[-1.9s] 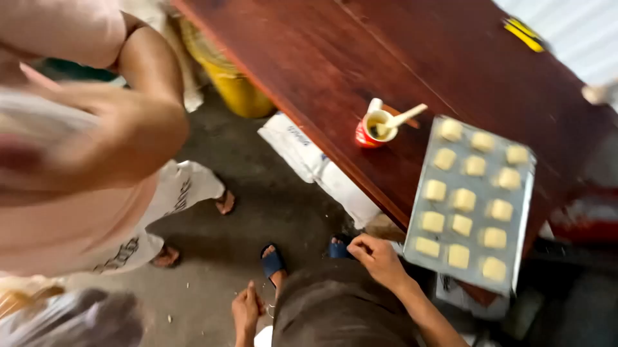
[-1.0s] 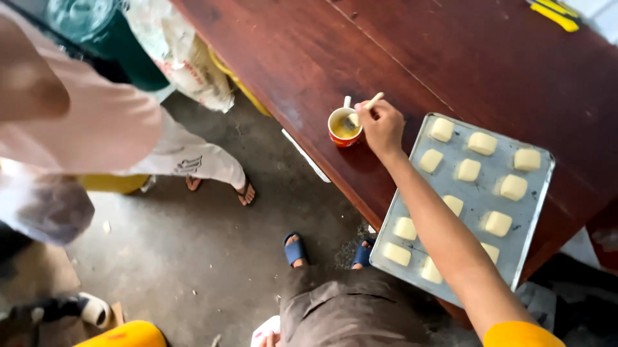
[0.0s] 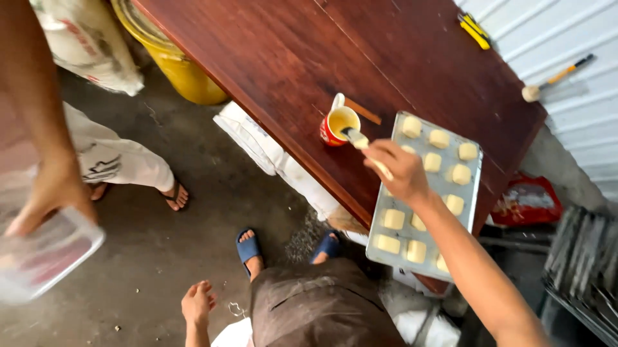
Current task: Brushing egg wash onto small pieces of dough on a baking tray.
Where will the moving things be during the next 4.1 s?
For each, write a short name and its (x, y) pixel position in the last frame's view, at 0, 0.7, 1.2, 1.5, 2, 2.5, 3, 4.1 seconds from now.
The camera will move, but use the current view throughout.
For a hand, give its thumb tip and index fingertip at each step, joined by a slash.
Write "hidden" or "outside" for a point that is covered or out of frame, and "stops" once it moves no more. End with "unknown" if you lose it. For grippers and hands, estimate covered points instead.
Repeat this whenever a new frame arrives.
cream-handled pastry brush: (368, 152) (417, 129) (408, 130) (404, 135) (414, 125) (424, 116) (403, 113) (469, 133)
left hand: (205, 282)/(210, 281) (262, 322)/(263, 321) (220, 282)/(225, 281) (208, 275)/(212, 271) unknown
right hand: (369, 160)/(368, 149) (414, 133)/(409, 126) (420, 127)/(410, 128) (413, 125)/(404, 131) (418, 114)/(410, 119) (425, 107)/(418, 109) (410, 97)/(403, 112) (470, 129)/(464, 130)

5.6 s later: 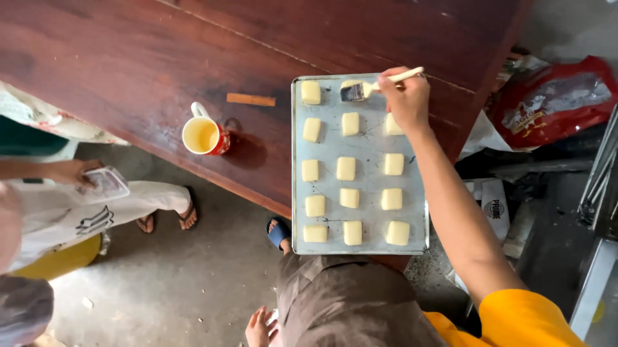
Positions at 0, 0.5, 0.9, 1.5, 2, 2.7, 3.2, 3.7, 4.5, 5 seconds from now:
cream-handled pastry brush: (381, 83) (399, 84) (352, 90) (459, 92) (438, 79) (341, 120) (348, 105) (344, 118) (195, 124) (199, 158)
left hand: (261, 308)/(264, 305) (249, 298)/(252, 296) (238, 300)/(242, 296) (248, 284)/(250, 281) (264, 290)/(265, 290) (232, 281)/(237, 278) (227, 299)/(231, 296) (265, 316)/(267, 314) (242, 306)/(247, 301) (241, 308)/(245, 303)
right hand: (388, 75)/(385, 78) (400, 76)/(397, 77) (354, 82)/(353, 83) (461, 82)/(457, 84) (447, 73)/(443, 74) (348, 113)/(347, 113) (350, 102)/(349, 102) (350, 111)/(347, 111) (188, 121)/(192, 119) (202, 158)/(197, 153)

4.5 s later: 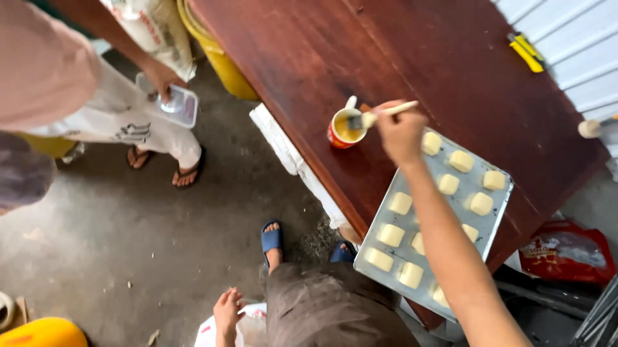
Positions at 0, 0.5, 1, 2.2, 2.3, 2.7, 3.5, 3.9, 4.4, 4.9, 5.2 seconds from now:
cream-handled pastry brush: (380, 114) (399, 146) (430, 140) (521, 181) (504, 177) (499, 192) (552, 212) (556, 222) (451, 144) (388, 118) (391, 126)
left hand: (234, 290)/(237, 287) (234, 291)/(236, 288) (251, 305)/(252, 304) (251, 294)/(250, 293) (254, 304)/(254, 303) (252, 276)/(252, 276) (251, 278)/(250, 277) (261, 302)/(259, 301) (256, 267)/(257, 264) (223, 288)/(226, 288) (204, 270)/(208, 269)
right hand: (378, 109)/(380, 109) (402, 147)/(403, 141) (424, 145)/(425, 139) (524, 176)/(518, 174) (515, 176)/(510, 173) (513, 190)/(507, 188) (560, 209)/(554, 207) (564, 218)/(559, 217) (457, 141)/(452, 138) (388, 112)/(388, 113) (390, 129)/(391, 125)

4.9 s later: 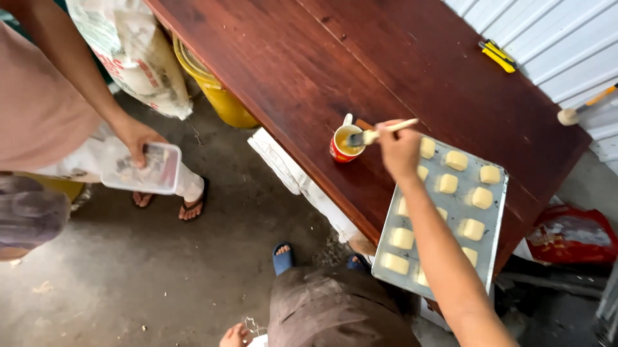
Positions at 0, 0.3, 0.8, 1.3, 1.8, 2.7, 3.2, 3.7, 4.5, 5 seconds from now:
cream-handled pastry brush: (380, 131) (385, 138) (460, 170) (458, 193) (451, 182) (448, 191) (425, 140) (377, 124) (398, 167) (403, 148)
left hand: (241, 316)/(244, 316) (220, 299)/(224, 298) (239, 282)/(242, 280) (267, 304)/(266, 302) (282, 332)/(282, 333) (252, 303)/(254, 302) (277, 345)/(268, 338) (253, 313)/(255, 311) (266, 323)/(267, 321) unknown
right hand: (380, 125)/(380, 126) (384, 140)/(385, 137) (468, 166)/(460, 166) (464, 190)/(456, 189) (454, 177)/(449, 180) (455, 185)/(449, 185) (428, 136)/(421, 136) (375, 119)/(373, 121) (397, 173)/(396, 164) (404, 147)/(403, 141)

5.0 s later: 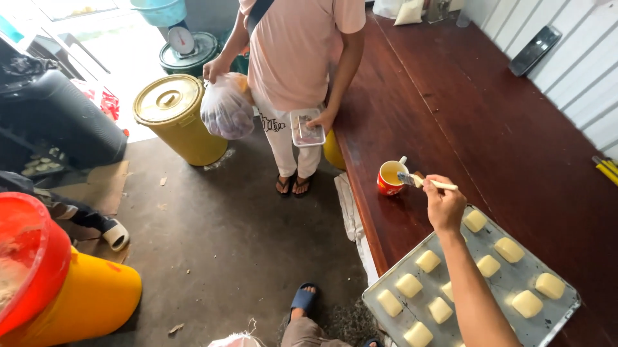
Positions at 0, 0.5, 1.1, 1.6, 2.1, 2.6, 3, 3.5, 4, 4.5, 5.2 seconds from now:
cream-handled pastry brush: (427, 182) (426, 186) (426, 192) (433, 187) (451, 202) (544, 346) (511, 314) (479, 300) (482, 295) (507, 282) (541, 305)
right hand: (427, 180)/(429, 177) (426, 182)/(425, 181) (434, 190)/(432, 192) (439, 184)/(438, 184) (462, 201)/(458, 203) outside/(555, 345) (516, 305)/(511, 305) (483, 295)/(481, 296) (484, 289)/(481, 290) (517, 277)/(511, 278) (553, 304)/(546, 303)

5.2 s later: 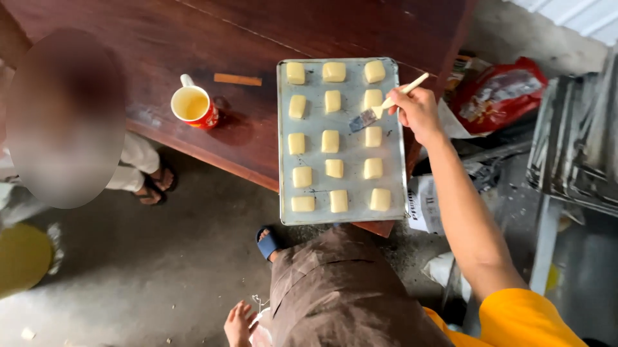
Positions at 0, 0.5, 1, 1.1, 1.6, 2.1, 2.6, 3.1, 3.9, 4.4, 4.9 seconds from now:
cream-handled pastry brush: (388, 102) (419, 116) (417, 103) (402, 116) (334, 146) (317, 146) (326, 155) (229, 95) (179, 103) (259, 112) (332, 189)
left hand: (241, 303)/(245, 300) (230, 296)/(234, 294) (248, 302)/(249, 299) (254, 305)/(256, 303) (247, 301)/(250, 300) (233, 307)/(237, 304) (245, 310)/(249, 307) (250, 310)/(254, 307) (207, 316)/(210, 314) (245, 324)/(248, 318) (242, 300)/(247, 300)
right hand: (393, 94)/(389, 98) (420, 113)/(416, 113) (419, 97)/(414, 100) (412, 104)/(407, 107) (340, 135)/(337, 137) (320, 140)/(318, 141) (332, 143)/(328, 145) (228, 90)/(226, 86) (181, 99)/(183, 93) (260, 105)/(259, 105) (338, 182)/(335, 184)

